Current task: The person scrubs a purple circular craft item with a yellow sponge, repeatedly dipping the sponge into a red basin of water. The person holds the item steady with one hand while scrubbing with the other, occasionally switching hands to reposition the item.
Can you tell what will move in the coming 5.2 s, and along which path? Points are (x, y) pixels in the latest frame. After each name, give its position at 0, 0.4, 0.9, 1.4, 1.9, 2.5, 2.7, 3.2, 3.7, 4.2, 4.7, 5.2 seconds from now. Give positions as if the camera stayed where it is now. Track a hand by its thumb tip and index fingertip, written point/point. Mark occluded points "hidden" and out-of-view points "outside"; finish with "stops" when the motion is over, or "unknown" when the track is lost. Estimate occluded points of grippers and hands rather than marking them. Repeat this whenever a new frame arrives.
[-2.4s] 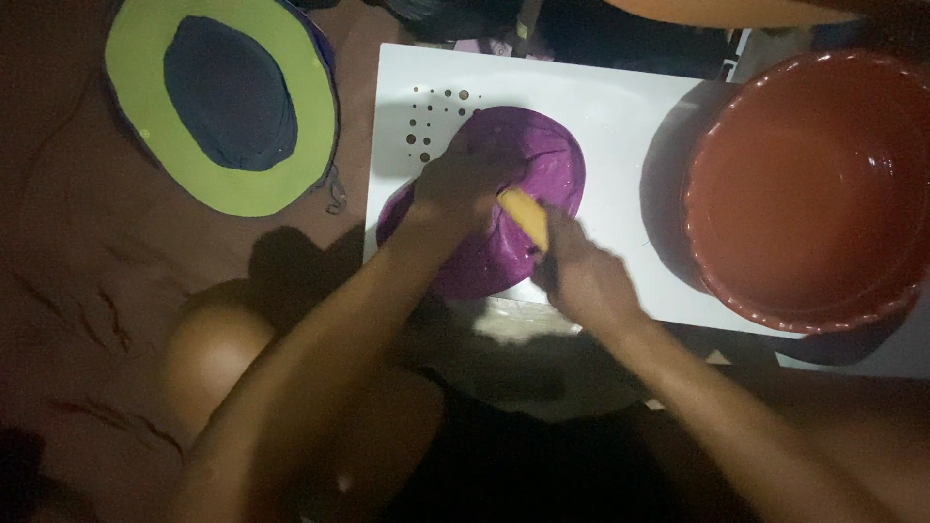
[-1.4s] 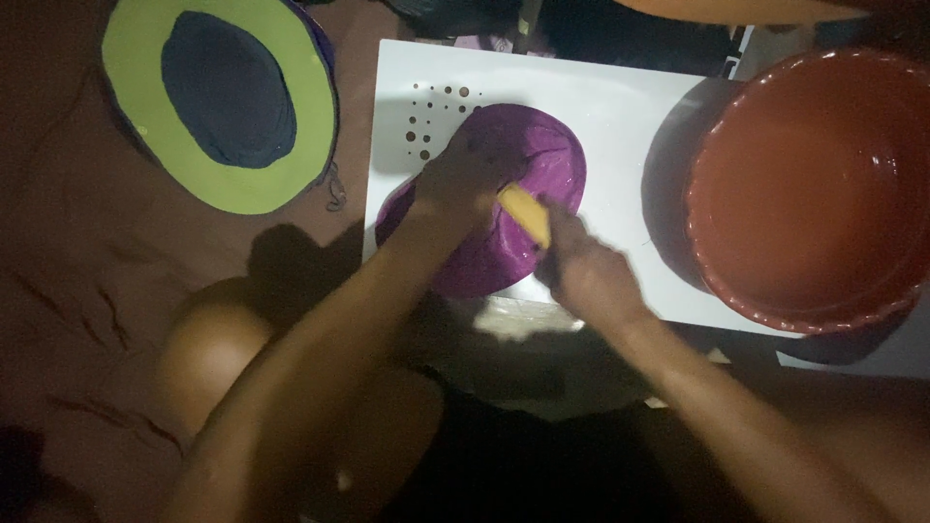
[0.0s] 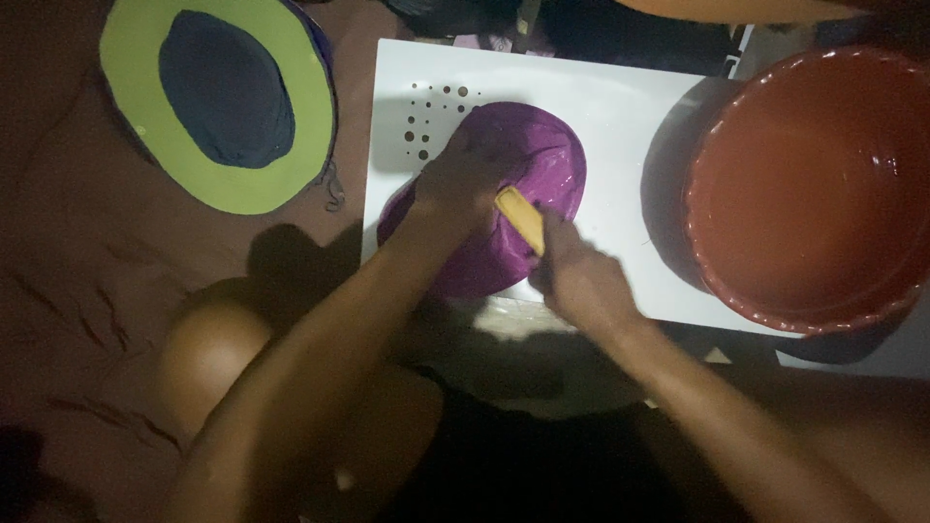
yellow scrub brush: (522, 218) (525, 214) (521, 220) (518, 221) (520, 213) (525, 210) (571, 170) (573, 167) (552, 187) (559, 179) stops
left hand: (506, 177)/(519, 152) (507, 165)/(503, 149) (520, 175)/(521, 153) (508, 161)/(517, 156) (507, 160)/(519, 143) (507, 172)/(521, 144) (527, 187)/(538, 140) (507, 176)/(514, 140) (501, 186)/(510, 153) (526, 159)/(527, 147) (511, 169)/(521, 148) (511, 186)/(522, 153)
right hand: (535, 275)/(543, 212) (534, 263)/(545, 206) (533, 272)/(541, 212) (526, 277)/(538, 215) (532, 265)/(540, 204) (541, 254)/(549, 196) (569, 217)/(594, 171) (567, 214)/(598, 166) (544, 241)/(575, 185) (553, 231)/(581, 176) (554, 234)/(586, 174) (549, 236)/(583, 204)

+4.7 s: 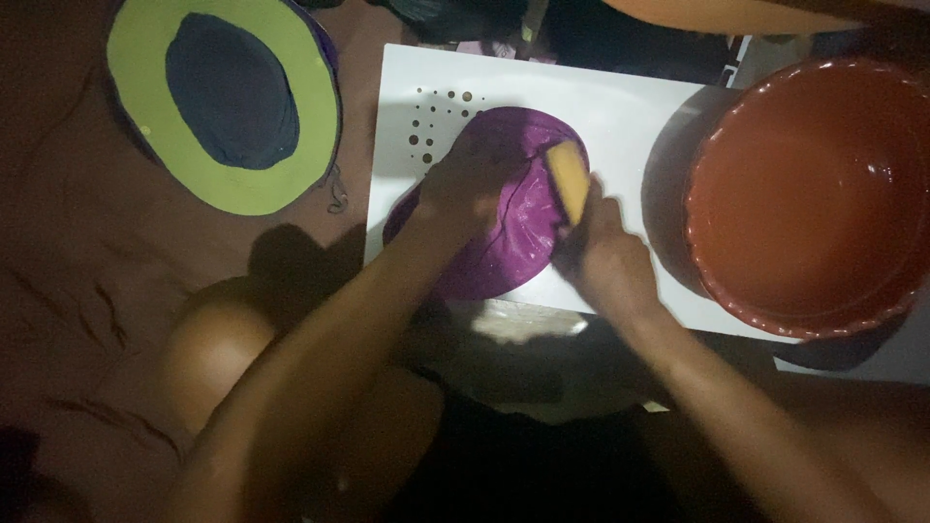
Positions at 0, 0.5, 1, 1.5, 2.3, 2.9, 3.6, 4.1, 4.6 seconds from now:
yellow scrub brush: (568, 180) (571, 180) (571, 176) (569, 201) (697, 173) (776, 156) outside outside (827, 152)
left hand: (518, 170)/(528, 149) (517, 187)/(529, 155) (522, 182)/(535, 149) (531, 205)/(538, 158) (529, 242)/(551, 204) (541, 230)/(561, 229) (538, 227)/(542, 190) (518, 230)/(542, 180) (515, 220)/(541, 177)
right hand: (560, 235)/(592, 176) (555, 237)/(590, 206) (568, 240)/(595, 181) (583, 271)/(600, 216) unknown

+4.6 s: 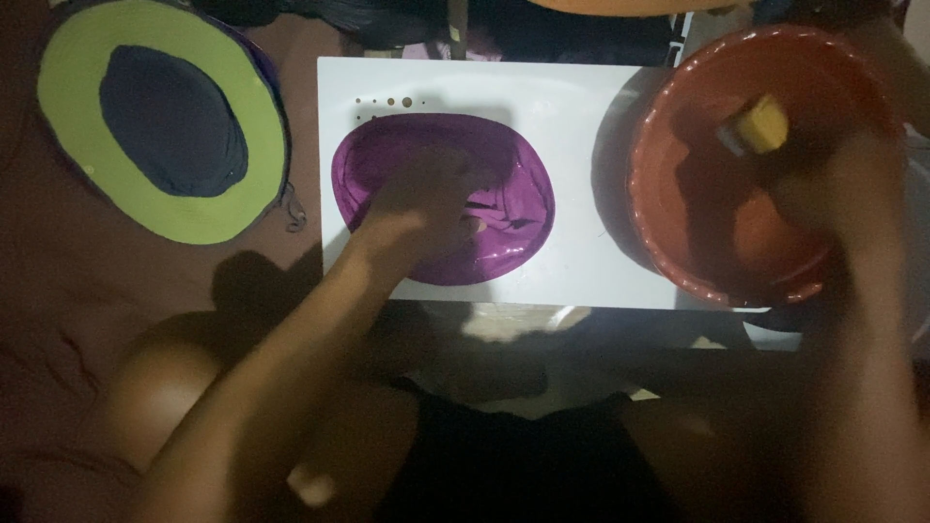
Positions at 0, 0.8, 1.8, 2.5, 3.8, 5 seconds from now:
purple fabric hat: (443, 196) (455, 196) (460, 205) (467, 197) (496, 185) (498, 184)
yellow scrub brush: (759, 126) (765, 120) (533, 211) (524, 196) (496, 193) (503, 210)
left hand: (471, 224)/(492, 179) (390, 165)/(426, 151) (384, 167)/(386, 163) (453, 207)/(443, 167) (463, 232)/(457, 158) (468, 238)/(455, 155)
right hand: (758, 150)/(772, 84) (741, 141)/(775, 157) (545, 230)/(541, 198) (530, 215)/(538, 177) (511, 229)/(515, 182) (536, 259)/(524, 202)

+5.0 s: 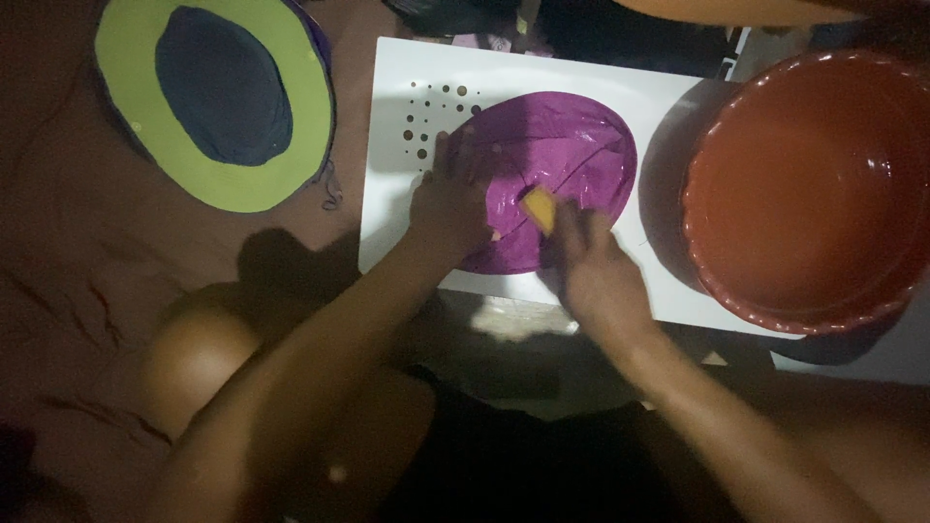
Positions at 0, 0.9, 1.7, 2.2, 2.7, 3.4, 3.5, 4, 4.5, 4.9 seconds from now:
yellow scrub brush: (541, 209) (568, 172) (584, 143) (593, 139) (572, 148) (539, 177) (582, 147) (578, 153) (563, 157) (574, 148)
left hand: (498, 234)/(495, 149) (499, 236)/(493, 160) (502, 236)/(491, 163) (502, 239)/(493, 153) (505, 235)/(492, 141) (488, 206)/(489, 141) (489, 204)/(488, 141) (482, 218)/(487, 153) (478, 225)/(487, 147) (481, 226)/(487, 151)
right hand: (569, 263)/(563, 204) (566, 246)/(587, 174) (603, 200)/(604, 149) (612, 189)/(619, 140) (572, 198)/(591, 150) (552, 217)/(563, 168) (582, 193)/(604, 145) (574, 196)/(599, 152) (567, 221)/(584, 154) (572, 219)/(591, 143)

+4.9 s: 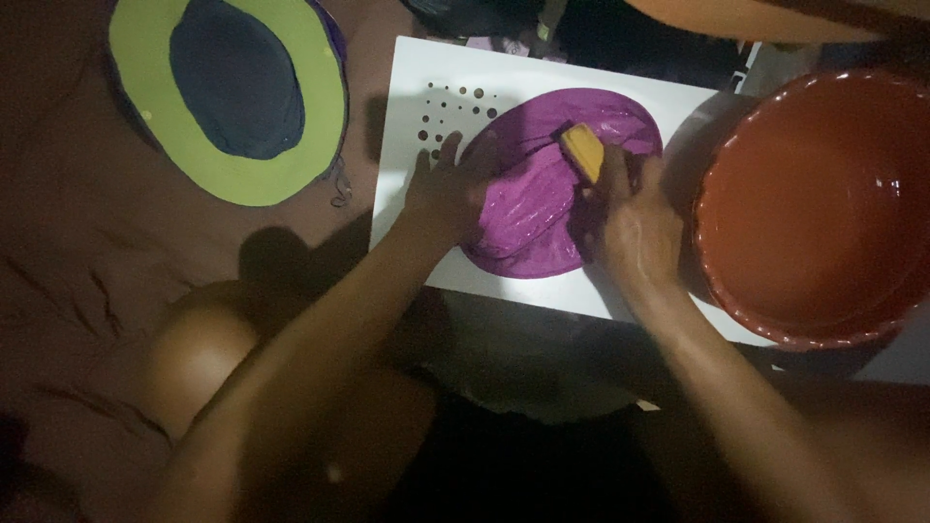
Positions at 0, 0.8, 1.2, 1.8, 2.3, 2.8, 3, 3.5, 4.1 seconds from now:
yellow scrub brush: (584, 151) (550, 171) (521, 202) (599, 165) (575, 172) (559, 185) (539, 195) (559, 176) (511, 205)
left hand: (486, 226)/(495, 151) (495, 170)/(481, 169) (497, 163)/(471, 157) (486, 178)/(474, 172) (497, 170)/(478, 163) (501, 171)/(476, 157) (492, 169)/(472, 159) (480, 209)/(492, 150) (485, 226)/(495, 140)
right hand: (579, 222)/(602, 147) (555, 215)/(569, 167) (556, 248)/(549, 185) (587, 210)/(615, 166) (571, 214)/(593, 171) (560, 223)/(580, 175) (546, 231)/(557, 189) (560, 218)/(579, 169) (533, 236)/(538, 187)

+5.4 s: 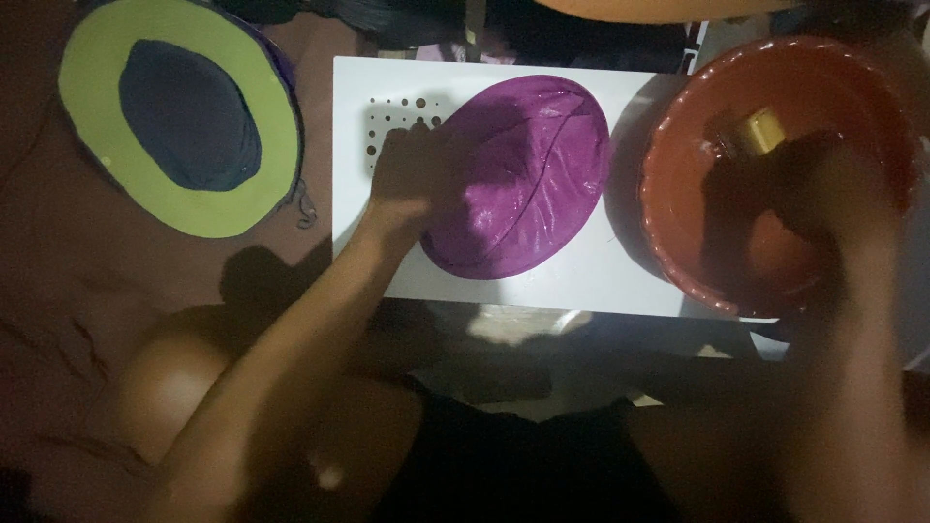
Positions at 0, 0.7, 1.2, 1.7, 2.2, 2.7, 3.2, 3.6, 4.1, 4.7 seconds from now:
yellow scrub brush: (756, 135) (771, 145) (772, 142) (773, 139) (790, 127) (830, 112) (491, 173) (502, 154) (475, 206) (517, 152)
left hand: (469, 161)/(481, 121) (460, 150)/(456, 150) (453, 169)/(446, 165) (437, 164)/(432, 174) (443, 168)/(436, 173) (442, 174)/(435, 170) (512, 307)/(498, 223) (516, 308)/(506, 219) stops
right hand: (817, 172)/(782, 94) (773, 185)/(777, 150) unknown

